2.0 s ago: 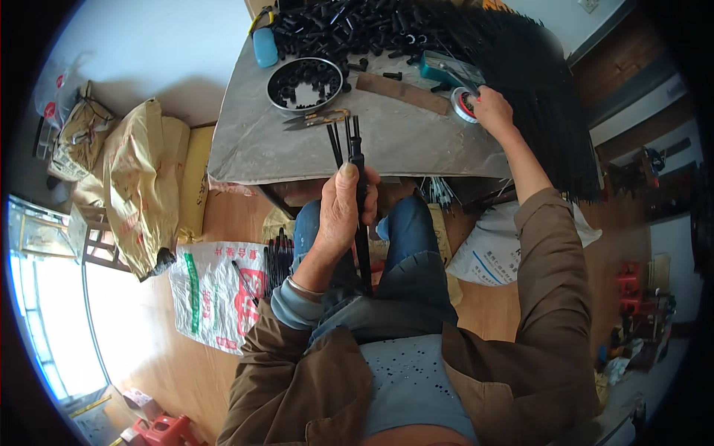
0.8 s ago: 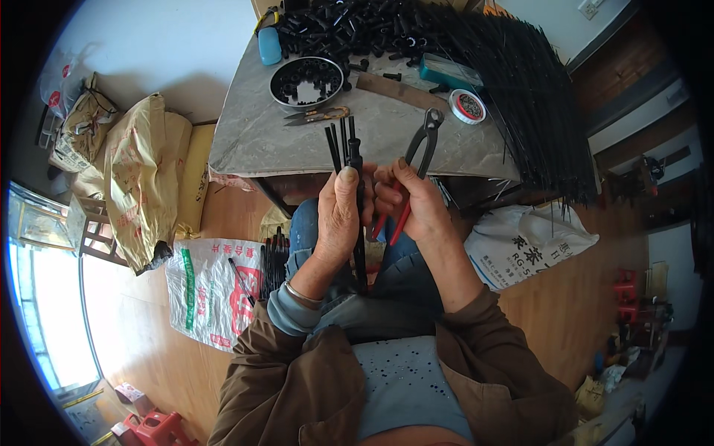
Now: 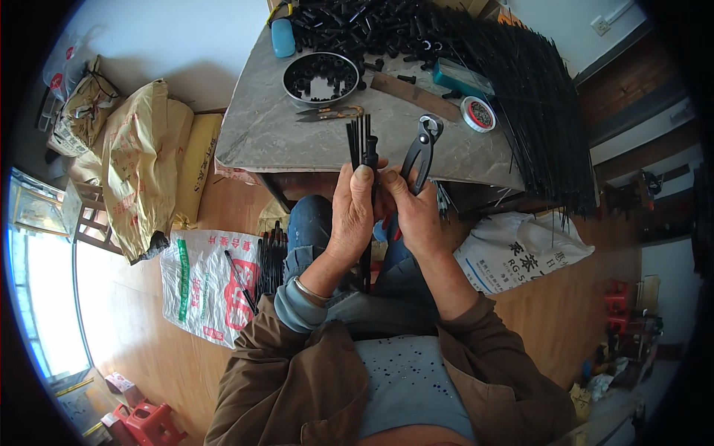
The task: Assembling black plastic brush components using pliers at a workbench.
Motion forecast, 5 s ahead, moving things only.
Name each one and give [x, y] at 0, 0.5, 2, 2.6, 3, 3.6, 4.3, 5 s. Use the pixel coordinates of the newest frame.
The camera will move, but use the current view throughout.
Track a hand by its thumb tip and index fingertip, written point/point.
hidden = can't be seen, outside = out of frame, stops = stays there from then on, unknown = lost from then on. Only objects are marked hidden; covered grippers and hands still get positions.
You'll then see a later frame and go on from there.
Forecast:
bundle of black ribs on a shaft: [369, 205] [370, 207] [387, 209] [386, 211] [384, 212] [391, 218] [379, 209] [326, 151]
red-handled pincer pliers: [414, 173] [413, 174] [445, 253] [441, 262] [460, 249] [474, 245] [436, 199] [446, 139]
left hand: [362, 165]/[382, 167] [366, 165]/[384, 167] [388, 167]/[409, 204] [384, 168]/[404, 199] [384, 164]/[402, 196] [393, 168]/[411, 201] [377, 151]/[395, 177] [255, 80]/[274, 112]
right hand: [387, 171]/[376, 181] [388, 171]/[379, 182] [430, 260]/[419, 253] [418, 252]/[421, 269] [430, 248]/[431, 260] [449, 254]/[451, 261] [422, 207]/[438, 198] [382, 261]/[372, 243]

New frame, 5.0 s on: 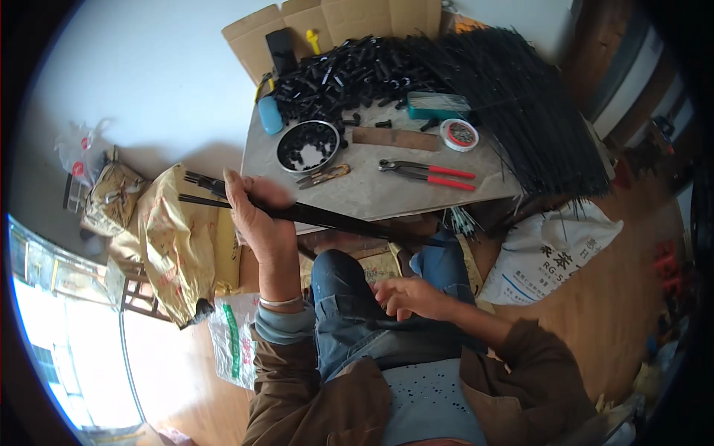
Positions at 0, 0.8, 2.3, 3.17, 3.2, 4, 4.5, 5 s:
bundle of black ribs on a shaft: [312, 215] [494, 209] [381, 269] [373, 261] [373, 257] [372, 247] [370, 262] [358, 262]
left hand: [242, 172]/[264, 194] [462, 251]/[455, 230] [373, 233]/[373, 240] [368, 199]/[372, 208] [359, 186]/[363, 196] [333, 179]/[345, 169] [320, 204]/[334, 199] [314, 214]/[333, 213]
right hand: [396, 296]/[386, 282] [479, 201]/[475, 207] [376, 251]/[380, 248] [372, 232]/[375, 231] [372, 232]/[375, 231] [362, 234]/[361, 230] [354, 252]/[355, 248] [341, 251]/[347, 251]

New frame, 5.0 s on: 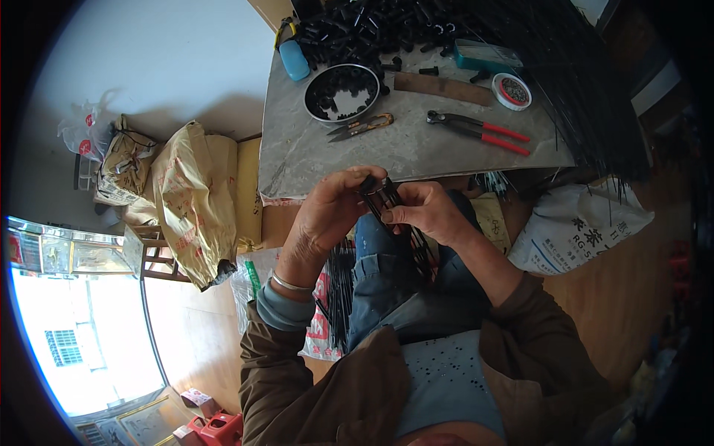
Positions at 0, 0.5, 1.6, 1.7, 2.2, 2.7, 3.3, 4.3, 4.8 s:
bundle of black ribs on a shaft: [404, 229] [404, 228] [411, 227] [412, 227] [420, 224] [419, 218] [419, 228] [416, 221] [412, 225]
left hand: [354, 173]/[377, 170] [357, 171]/[377, 172] [362, 164]/[374, 161] [364, 165]/[376, 162] [387, 175]/[390, 162] [387, 176]/[387, 157] [382, 185]/[392, 164] [399, 176]/[389, 162] [386, 191]/[384, 173]
right hand: [384, 215]/[390, 214] [382, 214]/[393, 210] [387, 208]/[401, 205] [388, 208]/[402, 205] [395, 196]/[398, 198] [398, 191]/[395, 196] [401, 205]/[403, 207] [394, 198]/[407, 204] [402, 200]/[404, 201]

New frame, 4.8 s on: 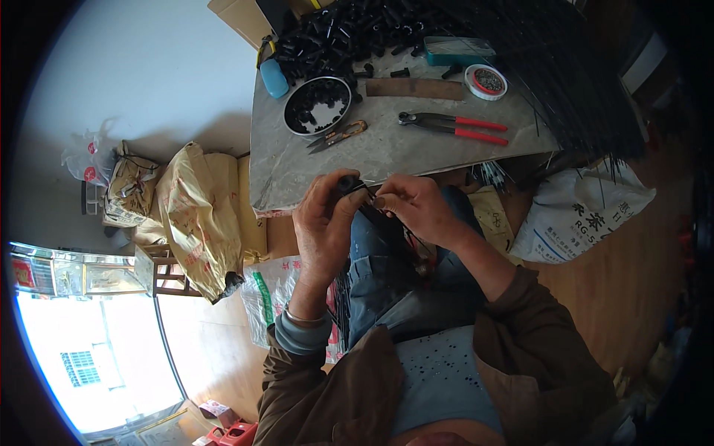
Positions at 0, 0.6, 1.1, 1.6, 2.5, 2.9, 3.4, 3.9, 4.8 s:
bundle of black ribs on a shaft: [387, 225] [380, 236] [370, 243] [344, 239] [359, 246] [359, 243] [359, 239] [370, 242] [377, 262]
red-handled pincer pliers: [454, 126] [454, 126] [454, 126] [454, 126] [453, 124] [457, 119] [420, 171] [426, 252] [445, 254]
left hand: [356, 196]/[353, 179] [361, 204]/[351, 195] [354, 212]/[354, 209] [299, 204]/[345, 209] [347, 193]/[361, 201] unknown
right hand: [377, 202]/[381, 203] [372, 216]/[380, 221] [373, 221]/[380, 222] [339, 207]/[348, 194] [457, 129]/[464, 123] [448, 139]/[459, 133] [439, 169]/[427, 165] [425, 263]/[424, 254] [445, 270]/[440, 256]

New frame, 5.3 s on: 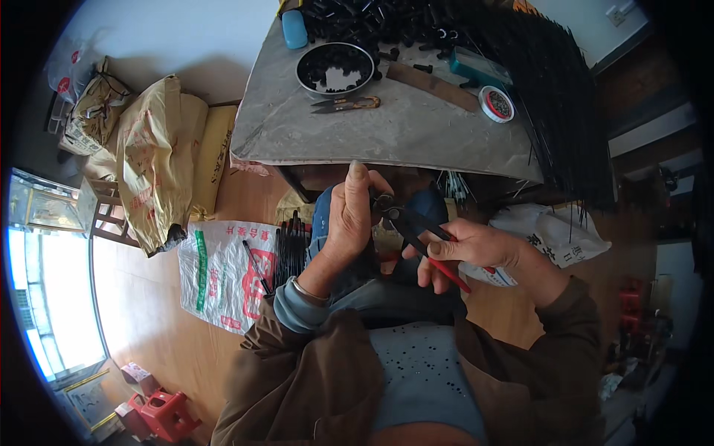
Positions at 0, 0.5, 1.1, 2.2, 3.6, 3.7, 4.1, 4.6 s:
bundle of black ribs on a shaft: [369, 234] [367, 231] [368, 232] [371, 236] [352, 228] stops
red-handled pincer pliers: [425, 242] [427, 244] [499, 93] [502, 90] [380, 165] [381, 165] [382, 166] [377, 197]
left hand: [352, 161]/[388, 198] [353, 160]/[387, 203] [335, 166]/[375, 197] [346, 166]/[379, 201] [329, 182]/[350, 159] [328, 182]/[351, 159] [327, 180]/[355, 157] [322, 178]/[351, 164]
right hand: [425, 246]/[417, 262] [413, 247]/[431, 276] [496, 103]/[499, 97] [499, 98]/[502, 93] [356, 170]/[359, 185] [355, 171]/[359, 184] [359, 173]/[358, 182] [343, 193]/[343, 191]

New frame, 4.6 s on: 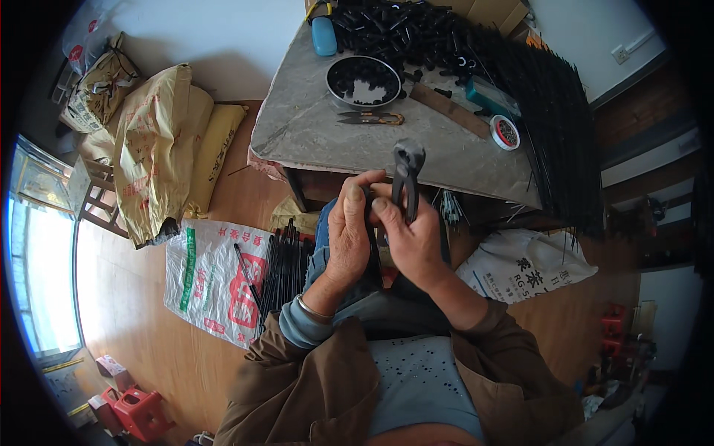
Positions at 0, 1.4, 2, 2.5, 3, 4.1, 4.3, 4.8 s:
bundle of black ribs on a shaft: [374, 240] [387, 245] [388, 241] [352, 201] [256, 293] hidden hidden hidden
red-handled pincer pliers: [405, 210] [452, 262] [462, 244] [447, 172] [480, 159] stops
thin black rod: hidden hidden hidden hidden hidden [565, 128] [599, 95] [581, 126]
left hand: [354, 186]/[380, 175] [376, 179]/[404, 213] [383, 173]/[404, 208] [230, 105]/[267, 100] [233, 211]/[224, 203] [271, 236]/[267, 237] [274, 236]/[273, 237] [279, 231]/[281, 233]
right hand: [374, 202]/[371, 200] [431, 262]/[423, 256] [446, 254]/[441, 252] [429, 183]/[443, 172] [496, 127]/[503, 130] [553, 111]/[552, 116] [594, 83]/[591, 91] [554, 83]/[558, 92]

